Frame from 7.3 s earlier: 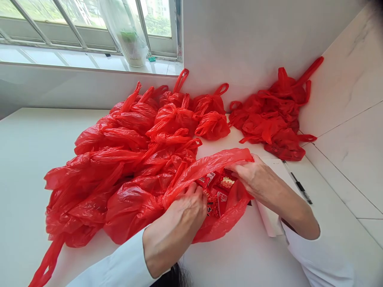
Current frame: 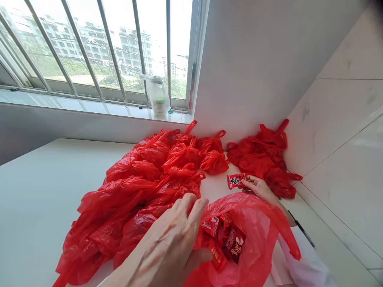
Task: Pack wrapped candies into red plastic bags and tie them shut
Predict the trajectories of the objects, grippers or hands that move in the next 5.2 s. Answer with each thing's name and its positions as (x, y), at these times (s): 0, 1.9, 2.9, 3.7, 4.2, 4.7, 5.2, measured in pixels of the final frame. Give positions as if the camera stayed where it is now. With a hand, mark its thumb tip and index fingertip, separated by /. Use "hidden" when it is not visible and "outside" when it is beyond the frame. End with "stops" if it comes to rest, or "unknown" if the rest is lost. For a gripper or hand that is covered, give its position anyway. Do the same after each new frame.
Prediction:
red plastic bag of candies: (239, 239) (250, 214) (252, 222) (229, 231) (236, 245) (226, 235) (234, 234)
red wrapped candy: (237, 181) (224, 180) stops
left hand: (188, 248)/(204, 208) (177, 241)/(194, 178) (229, 249)/(226, 186) (224, 204)/(217, 186) (240, 261)/(241, 241) unknown
right hand: (240, 178)/(242, 181) (308, 192)/(307, 197) (280, 211)/(283, 206) (265, 181)/(270, 201) (226, 237)/(225, 236) (239, 199)/(238, 205) (233, 198)/(219, 204)

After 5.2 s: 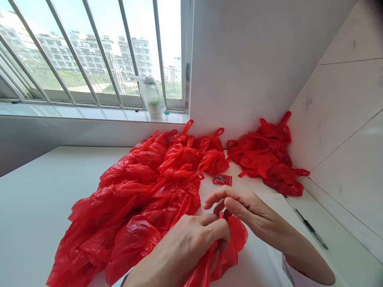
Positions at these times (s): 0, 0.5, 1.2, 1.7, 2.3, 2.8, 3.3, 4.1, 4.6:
red plastic bag of candies: (226, 246) (227, 253) (232, 220) (230, 212) (225, 230) (222, 227) (231, 236) (232, 233) (218, 175)
red wrapped candy: (223, 180) (223, 180) (223, 180) (223, 180) (223, 180) (223, 180) (223, 180) (227, 189) (249, 171)
left hand: (221, 244)/(221, 262) (213, 229)/(217, 242) (215, 264)/(254, 255) (210, 276)/(232, 236) (206, 216)/(204, 228) (193, 220)/(193, 230) (223, 252)/(228, 228) (212, 240)/(217, 230) (222, 162)/(219, 161)
right hand: (226, 202)/(211, 210) (221, 216)/(209, 222) (253, 183)/(256, 191) unknown

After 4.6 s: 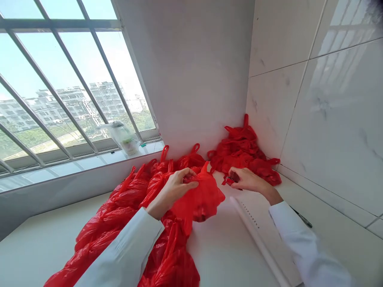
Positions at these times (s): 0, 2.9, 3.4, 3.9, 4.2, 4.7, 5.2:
red plastic bag of candies: (199, 195) (185, 204) stops
red wrapped candy: (229, 180) (232, 193) (232, 193) (232, 193) (232, 193) (232, 193) hidden
red plastic bag of candies: (264, 171) (227, 256) (231, 265) (216, 260) (215, 243) (217, 245) (205, 227)
left hand: (197, 183)/(196, 181) (188, 247)/(196, 248) (215, 279)/(223, 259) (210, 260)/(203, 256) (189, 239)/(185, 244) (200, 256)/(201, 243) (176, 225)/(175, 225)
right hand: (231, 185)/(230, 181) (239, 248)/(234, 254) (245, 248)/(234, 248) (214, 245)/(213, 250) (227, 220)/(229, 225) (222, 239)/(218, 230) (226, 205)/(226, 203)

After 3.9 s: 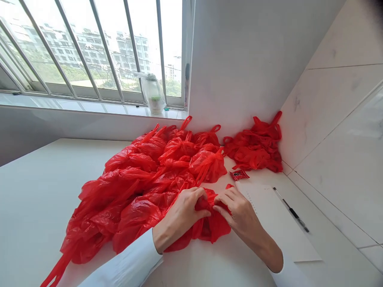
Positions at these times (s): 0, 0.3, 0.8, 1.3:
red plastic bag of candies: (212, 215) (215, 203) (218, 205) (214, 187)
left hand: (210, 212)/(206, 207) (197, 192)/(193, 194) (205, 206)/(209, 196) (193, 175)/(193, 174)
right hand: (217, 204)/(215, 206) (233, 190)/(233, 195) (225, 202)/(224, 194) (240, 176)/(241, 175)

